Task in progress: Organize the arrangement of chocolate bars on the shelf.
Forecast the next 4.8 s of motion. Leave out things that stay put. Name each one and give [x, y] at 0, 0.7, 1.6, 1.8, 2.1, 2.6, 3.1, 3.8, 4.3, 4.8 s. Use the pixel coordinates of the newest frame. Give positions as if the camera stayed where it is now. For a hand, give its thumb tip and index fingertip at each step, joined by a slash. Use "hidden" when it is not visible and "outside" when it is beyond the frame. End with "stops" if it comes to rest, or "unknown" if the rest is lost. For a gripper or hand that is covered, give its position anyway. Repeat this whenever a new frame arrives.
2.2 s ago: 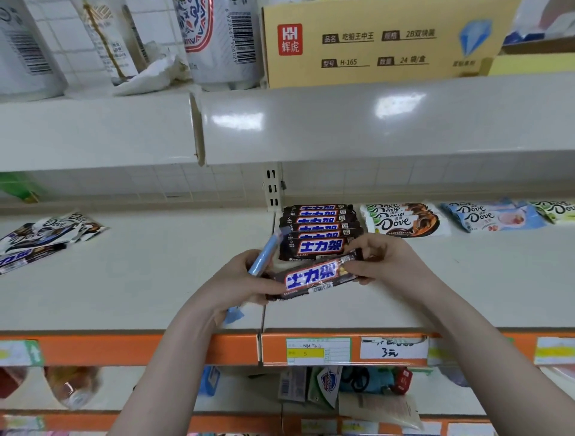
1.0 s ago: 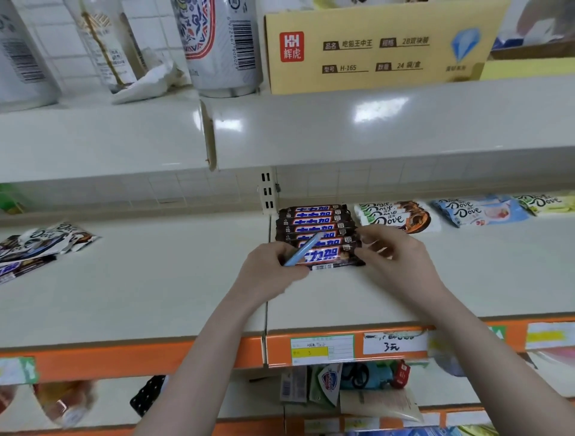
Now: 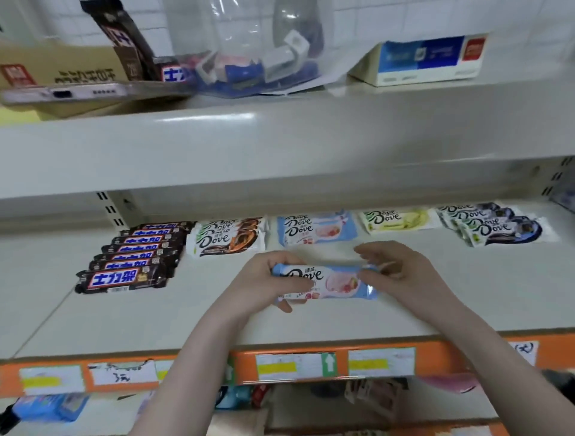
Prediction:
light blue Dove bar: [325, 281] [318, 251] [312, 236] [312, 235] [320, 237] stops
left hand: [312, 284]/[311, 274] [285, 276]/[279, 264] [288, 286]/[275, 274] [281, 284]/[267, 274] [223, 300]/[207, 284] outside outside outside outside outside
right hand: [357, 273]/[353, 255] [352, 267]/[339, 243] [333, 245]/[333, 233] [323, 245]/[326, 237] [275, 309]/[280, 292] outside/[3, 329] outside outside outside outside

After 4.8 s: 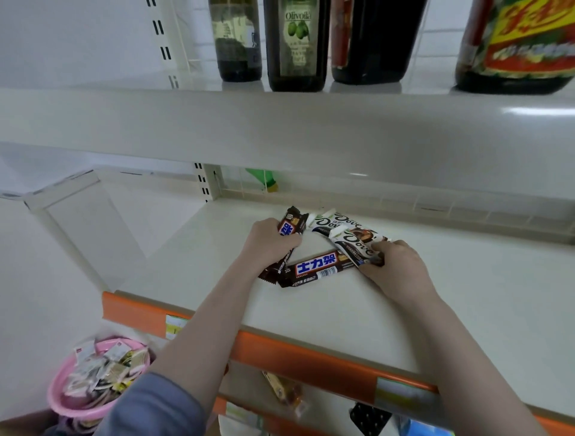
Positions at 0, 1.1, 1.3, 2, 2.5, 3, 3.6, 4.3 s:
brown Snickers bar: [283, 241] [290, 266] [295, 276] [376, 310] [574, 429] hidden outside hidden
brown Snickers bar: [293, 236] [302, 250] [306, 258] [355, 282] [527, 373] outside hidden hidden
white and dark blue Dove bar: [358, 247] [376, 264] [378, 265] [498, 308] outside hidden hidden hidden
left hand: [297, 238]/[289, 240] [306, 262]/[292, 259] [313, 270]/[298, 268] [397, 296]/[384, 293] outside/[569, 390] unknown
right hand: [362, 264]/[367, 254] [375, 276]/[384, 271] [376, 277]/[385, 264] [500, 319]/[501, 302] outside unknown

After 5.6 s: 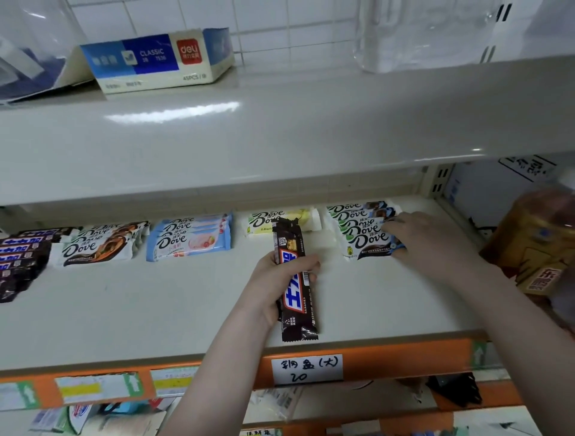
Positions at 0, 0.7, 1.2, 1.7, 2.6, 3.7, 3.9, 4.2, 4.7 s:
brown Snickers bar: [295, 280] [285, 298] [156, 336] outside outside outside outside stops
brown Snickers bar: hidden [270, 302] [106, 330] outside outside outside outside outside outside
left hand: [319, 262]/[313, 258] [286, 273]/[292, 274] [129, 318]/[138, 306] outside outside outside outside outside outside
right hand: [390, 243]/[381, 225] [343, 283]/[341, 262] [163, 365]/[172, 324] outside outside outside outside outside outside

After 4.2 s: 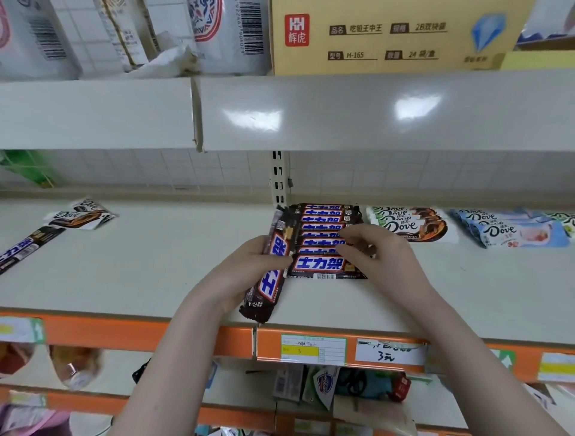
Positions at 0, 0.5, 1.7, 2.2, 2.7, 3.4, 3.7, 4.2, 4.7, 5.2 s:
brown Snickers bar: [272, 267] [293, 290] [324, 275] [305, 276] stops
brown Snickers bar: [22, 248] [22, 248] [22, 248] [22, 248] [22, 248] [31, 243] [27, 251] outside [42, 269] [263, 294]
white and brown Dove bar: [80, 218] [80, 218] [80, 218] [80, 218] [80, 218] [65, 217] [70, 217] [72, 233] [80, 243] [294, 277]
white and brown Dove bar: [88, 208] [88, 208] [88, 208] [88, 208] [88, 208] [79, 204] [85, 206] [81, 223] [93, 231] [287, 292]
left hand: [293, 261]/[296, 249] [315, 297]/[313, 288] [303, 276]/[300, 255] [246, 282]/[234, 263] [42, 280]/[25, 262] [25, 247]/[10, 244] [31, 250]/[12, 251] [5, 255]/outside [54, 255]/[56, 252] [274, 263]/[287, 263]
right hand: [339, 246]/[337, 234] [323, 262]/[319, 250] [354, 285]/[355, 263] [318, 265]/[324, 250] [134, 266]/[149, 246] [69, 217]/[90, 214] [67, 224]/[90, 214] [72, 235]/[80, 221] [93, 241]/[88, 237] [300, 275]/[308, 267]

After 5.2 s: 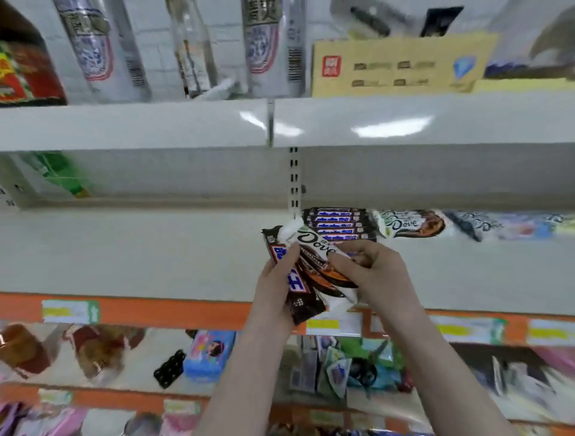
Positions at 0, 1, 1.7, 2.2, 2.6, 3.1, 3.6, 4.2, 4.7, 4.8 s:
brown Snickers bar: [292, 276] [358, 239] [371, 241] [366, 240] [369, 236] [353, 230] [356, 227] [391, 251] [388, 263] [385, 262]
white and brown Dove bar: [322, 256] [434, 246] [441, 247] [420, 238] [415, 232] [416, 230] [422, 228] stops
white and brown Dove bar: [313, 274] [378, 268] [400, 277] [397, 281] [399, 276] [388, 267] [395, 253] [433, 245] [433, 242] [428, 244]
left hand: [303, 248]/[312, 250] [405, 236]/[390, 232] [418, 249]/[403, 243] [410, 254]/[405, 245] [411, 250]/[408, 243] [373, 218]/[387, 230] [385, 211]/[379, 216] [417, 231]/[411, 223] [409, 232]/[394, 229] [400, 230]/[388, 226]
right hand: [326, 255]/[332, 249] [443, 244]/[436, 231] [463, 263]/[444, 237] [442, 247]/[434, 233] [434, 241]/[431, 229] [435, 237]/[427, 224] [425, 248]/[411, 238] [443, 253]/[437, 236] [453, 258]/[447, 235] [454, 255]/[447, 236]

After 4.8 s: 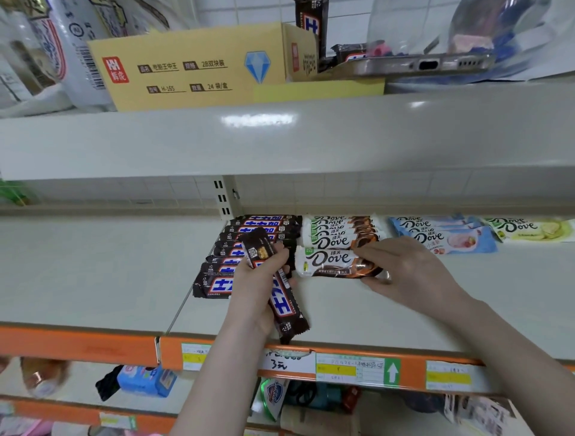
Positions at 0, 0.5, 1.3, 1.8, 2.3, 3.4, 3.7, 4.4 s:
brown Snickers bar: [277, 287] [278, 287] [268, 290] [178, 284] [180, 285] [217, 294] [211, 295] [216, 297]
left hand: [292, 250]/[287, 244] [289, 252]/[287, 251] [258, 248]/[269, 248] [209, 278]/[209, 256] [211, 289]/[218, 277] [215, 303]/[228, 272] [221, 291]/[219, 249] [233, 268]/[229, 236]
right hand: [367, 275]/[359, 253] [369, 264]/[361, 246] [308, 282]/[302, 267] [229, 306]/[224, 295] [230, 255]/[229, 236] [268, 305]/[265, 281] [238, 299]/[261, 251] [238, 269]/[263, 241]

